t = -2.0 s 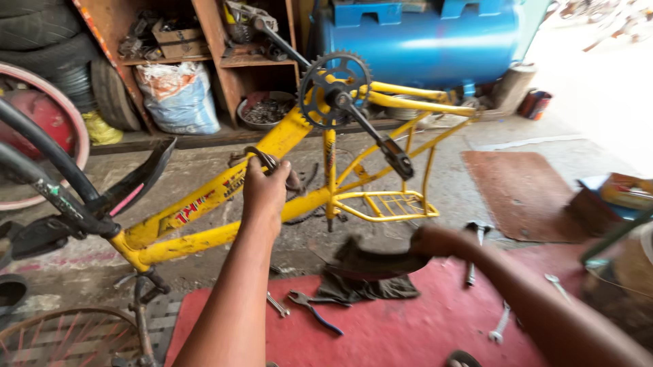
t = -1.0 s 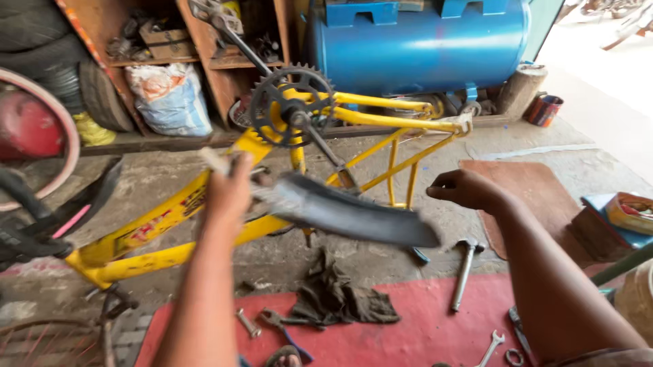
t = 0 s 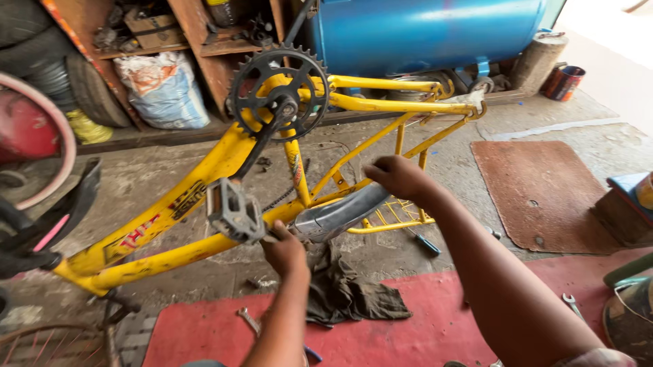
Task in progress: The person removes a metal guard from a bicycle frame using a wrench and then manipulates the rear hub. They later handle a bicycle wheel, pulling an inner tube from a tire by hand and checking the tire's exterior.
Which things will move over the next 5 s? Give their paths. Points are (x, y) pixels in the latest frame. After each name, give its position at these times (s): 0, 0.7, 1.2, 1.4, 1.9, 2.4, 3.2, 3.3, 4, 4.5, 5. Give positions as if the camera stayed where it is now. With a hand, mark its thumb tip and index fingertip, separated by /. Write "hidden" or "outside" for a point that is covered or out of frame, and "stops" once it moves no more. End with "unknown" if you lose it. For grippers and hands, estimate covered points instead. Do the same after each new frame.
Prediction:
black curved mudguard: (342, 213) (381, 219) (403, 202) (406, 202) (406, 209) stops
metal brake caliper: (289, 234) (338, 227) (326, 233) (337, 245) (371, 232) (363, 217) (358, 224) (357, 224) (364, 221) (373, 234) (375, 224)
left hand: (277, 220)/(271, 227) (373, 228)/(331, 219) (334, 204)/(319, 206) (325, 212)/(337, 216) (348, 213)/(361, 216) (348, 201)/(352, 204) (354, 210)/(353, 205) (353, 210)/(351, 205) (351, 207)/(351, 203) (351, 209)/(352, 205) (366, 223)/(366, 213)
right hand: (360, 171)/(367, 175) (384, 224)/(388, 238) (404, 218)/(404, 221) (395, 218)/(396, 222) (391, 209)/(390, 212) (390, 212)/(390, 221) (389, 209)/(388, 212) (396, 206)/(391, 205) (391, 207)/(384, 200) (378, 218)/(375, 229) (381, 205)/(379, 205)

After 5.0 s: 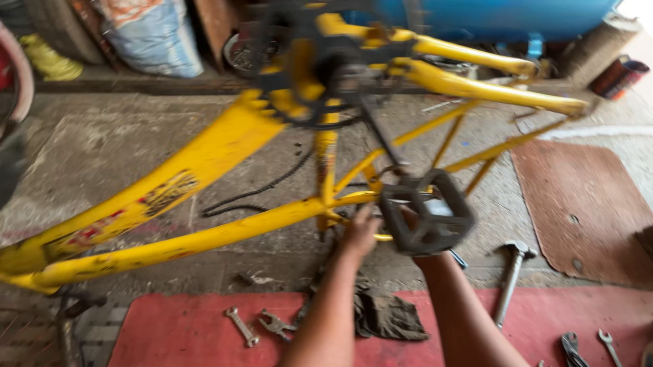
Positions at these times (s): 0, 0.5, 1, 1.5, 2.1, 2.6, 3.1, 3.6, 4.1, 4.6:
metal brake caliper: (388, 220) (394, 209) (401, 213) (402, 213) (393, 215) (397, 216) (388, 220) (390, 219) (391, 222) (395, 222)
left hand: (376, 217)/(375, 204) (388, 212)/(387, 205) (394, 206)/(380, 207) (397, 204)/(379, 205) (391, 205)/(381, 214) (400, 209)/(392, 217) (375, 205)/(372, 207) (375, 211)/(368, 208) (387, 207)/(393, 205) (396, 208)/(396, 215)
right hand: (399, 199)/(396, 198) (405, 203)/(401, 208) (404, 208)/(397, 211) (407, 202)/(401, 206) (400, 215)/(398, 216) (403, 215)/(400, 217) (400, 213)/(403, 218) (403, 218)/(408, 227) (403, 218)/(406, 216) (410, 211)/(412, 218)

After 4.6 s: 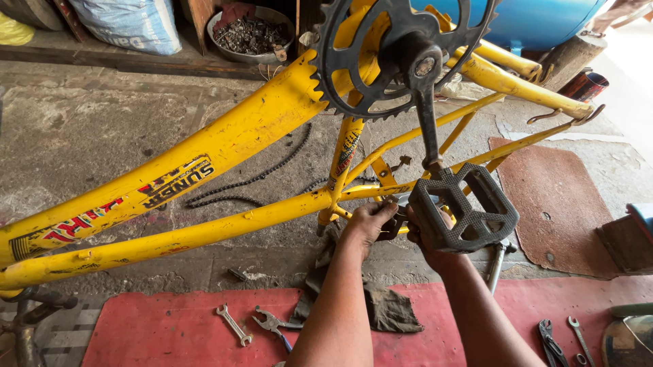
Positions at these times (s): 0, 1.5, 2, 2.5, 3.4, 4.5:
metal brake caliper: (395, 219) (387, 208) (391, 212) (402, 210) (402, 196) (399, 197)
left hand: (397, 206)/(392, 213) (380, 199)/(371, 201) (385, 196)/(387, 198) (390, 193)/(395, 190) (386, 195)/(389, 183) (388, 194)/(391, 183)
right hand: (412, 209)/(412, 216) (397, 197)/(390, 198) (397, 195)/(394, 200) (409, 197)/(405, 202) (397, 165)/(392, 154) (391, 162)/(390, 154)

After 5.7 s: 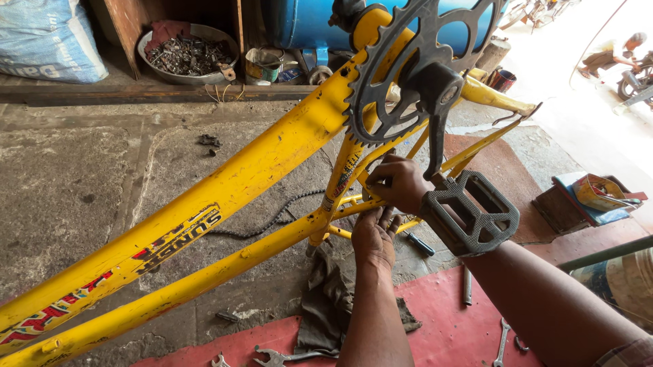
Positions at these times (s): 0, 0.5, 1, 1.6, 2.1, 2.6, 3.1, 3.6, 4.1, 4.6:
right hand: (372, 185)/(369, 178) (389, 172)/(381, 164) (376, 184)/(371, 175) (373, 187)/(370, 178) (366, 189)/(364, 178) (363, 186)/(364, 169) (362, 191)/(360, 169) (358, 190)/(362, 171) stops

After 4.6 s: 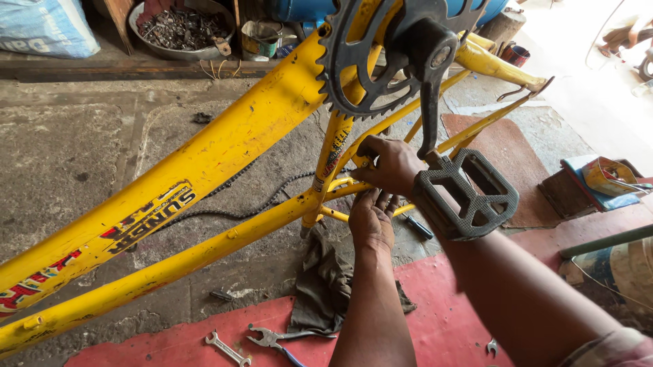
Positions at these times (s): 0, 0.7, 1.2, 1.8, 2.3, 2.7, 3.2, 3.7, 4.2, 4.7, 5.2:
left hand: (372, 188)/(371, 176) (370, 189)/(370, 177) (372, 189)/(370, 177) (372, 187)/(370, 175) (372, 187)/(370, 174) (371, 187)/(368, 175) (371, 188)/(369, 174) (371, 188)/(368, 175) (371, 190)/(365, 176) (377, 185)/(354, 171) (375, 188)/(356, 170)
right hand: (359, 171)/(365, 155) (361, 171)/(358, 156) (361, 170)/(359, 159) (359, 170)/(360, 162) (356, 171)/(359, 161) (357, 173)/(358, 162) (359, 173)/(358, 161) (359, 172)/(356, 160) (365, 157)/(361, 143) (375, 154)/(371, 145) (359, 172)/(361, 163)

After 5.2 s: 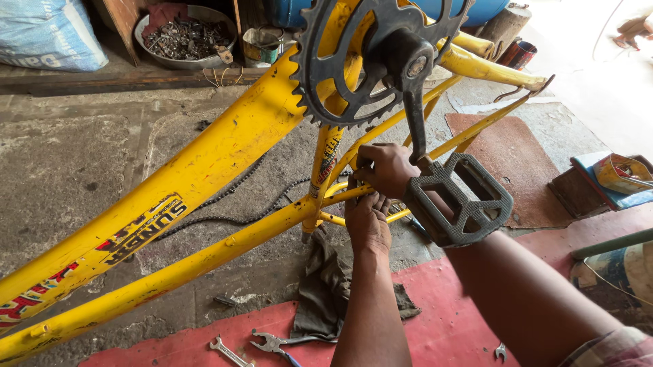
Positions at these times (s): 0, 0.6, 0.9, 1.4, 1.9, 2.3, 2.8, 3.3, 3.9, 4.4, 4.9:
metal brake caliper: hidden hidden hidden hidden hidden hidden hidden hidden (354, 212) (329, 240) (302, 272)
left hand: (374, 192)/(355, 174) (375, 191)/(356, 173) (376, 190)/(357, 173) (376, 192)/(356, 175) (377, 191)/(357, 174) (374, 189)/(355, 173) (376, 191)/(357, 173) (374, 191)/(354, 174) (350, 199)/(347, 201) (270, 236)/(254, 217) (262, 268)/(247, 221)
right hand: (357, 176)/(359, 166) (358, 179)/(359, 167) (356, 180)/(358, 166) (356, 178)/(358, 168) (356, 177)/(358, 167) (355, 178)/(358, 167) (360, 178)/(352, 167) (357, 179)/(358, 169) (386, 183)/(383, 160) (384, 192)/(381, 180) (297, 285)/(294, 276)

